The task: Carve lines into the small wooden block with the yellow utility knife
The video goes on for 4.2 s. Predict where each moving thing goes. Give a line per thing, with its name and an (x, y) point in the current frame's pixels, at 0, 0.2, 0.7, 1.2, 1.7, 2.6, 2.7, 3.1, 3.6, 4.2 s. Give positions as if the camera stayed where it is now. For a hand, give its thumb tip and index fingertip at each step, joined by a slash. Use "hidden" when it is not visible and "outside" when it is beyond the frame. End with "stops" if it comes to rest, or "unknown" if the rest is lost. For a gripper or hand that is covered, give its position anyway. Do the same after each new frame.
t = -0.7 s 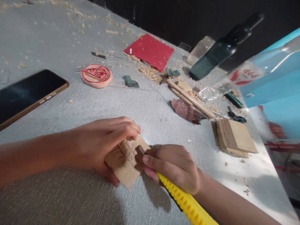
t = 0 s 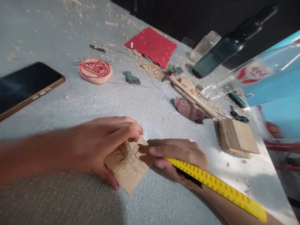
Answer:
yellow utility knife: (206, 179) (215, 181) (214, 180) (210, 173) (208, 164) (208, 142) (204, 138) (206, 140) (208, 135) (202, 136)
small carved wooden block: (129, 162) (130, 163) (130, 163) (130, 162) (130, 162) (140, 148) (140, 148) (140, 149) (144, 150) (144, 150)
left hand: (122, 183)/(135, 143) (121, 182)/(134, 144) (121, 179)/(134, 143) (121, 180)/(135, 143) (120, 181)/(134, 144) (115, 154)/(139, 153) (117, 158)/(140, 159) (125, 176)/(140, 157) (122, 177)/(144, 158) (124, 176)/(144, 157)
right hand: (153, 162)/(150, 155) (157, 159)/(153, 155) (158, 161)/(154, 157) (155, 158)/(150, 153) (153, 156)/(149, 152) (171, 135)/(175, 128) (177, 138)/(174, 129) (172, 134)/(178, 130) (195, 127)/(179, 135) (173, 135)/(170, 138)

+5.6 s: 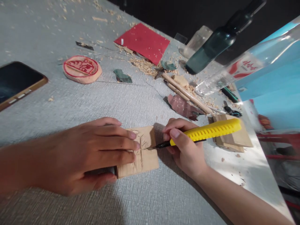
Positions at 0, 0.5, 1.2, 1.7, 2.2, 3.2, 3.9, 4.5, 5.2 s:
yellow utility knife: (197, 134) (199, 137) (198, 134) (199, 134) (198, 132) (197, 134) (198, 135) (195, 131) (208, 148)
right hand: (168, 128)/(166, 133) (167, 131)/(165, 137) (165, 131)/(163, 137) (168, 128)/(170, 138) (167, 128)/(166, 137) (167, 134)/(164, 136) (169, 139)/(166, 138) (174, 129)/(170, 139) (161, 142)/(165, 150)

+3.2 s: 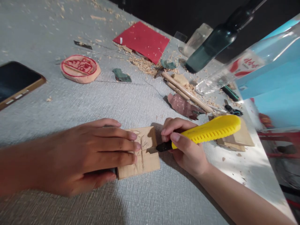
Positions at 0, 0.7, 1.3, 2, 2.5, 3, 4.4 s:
yellow utility knife: (198, 134) (199, 135) (196, 131) (210, 148) (208, 194) (209, 145) (199, 133)
right hand: (167, 134)/(164, 136) (170, 139)/(166, 138) (174, 128)/(170, 138) (161, 142)/(165, 150) (161, 166)/(159, 169) (171, 137)/(169, 140) (166, 127)/(167, 139)

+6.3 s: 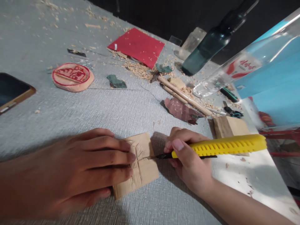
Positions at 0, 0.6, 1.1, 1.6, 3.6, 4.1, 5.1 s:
yellow utility knife: (206, 148) (203, 138) (219, 157) (214, 209) outside outside outside
small carved wooden block: (134, 164) (133, 163) (132, 163) (125, 177) hidden (124, 194) (125, 198)
right hand: (169, 138)/(171, 153) (165, 133)/(170, 152) (170, 165)/(162, 155) (144, 187)/(150, 185) outside/(161, 213) (165, 220)/(171, 224) (154, 211)/(159, 217)

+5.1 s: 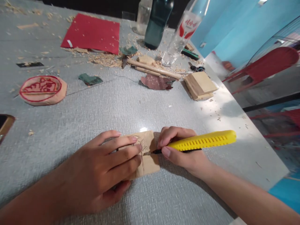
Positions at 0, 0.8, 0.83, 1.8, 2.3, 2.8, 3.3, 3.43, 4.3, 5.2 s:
yellow utility knife: (193, 143) (196, 143) (196, 144) (197, 146) (193, 144) (197, 140) (196, 146) (196, 142) (194, 141) (211, 159)
right hand: (159, 149)/(163, 150) (159, 149)/(166, 150) (159, 149)/(166, 150) (159, 148)/(162, 148) (156, 151)/(159, 149) (158, 145)/(162, 146) (157, 148)/(161, 148) (159, 143)/(162, 147) (157, 146)/(159, 149) (165, 159)/(167, 159)

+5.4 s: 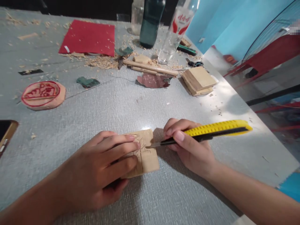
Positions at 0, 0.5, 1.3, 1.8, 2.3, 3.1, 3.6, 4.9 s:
yellow utility knife: (202, 132) (206, 150) (207, 174) (208, 180) (204, 186) (198, 190) (210, 204) (204, 195)
right hand: (172, 134)/(170, 139) (166, 147)/(163, 148) (161, 159)/(157, 160) (164, 164)/(163, 169) (167, 171)/(172, 180) (165, 170)/(160, 175) (179, 176)/(188, 201) (171, 173)/(164, 180)

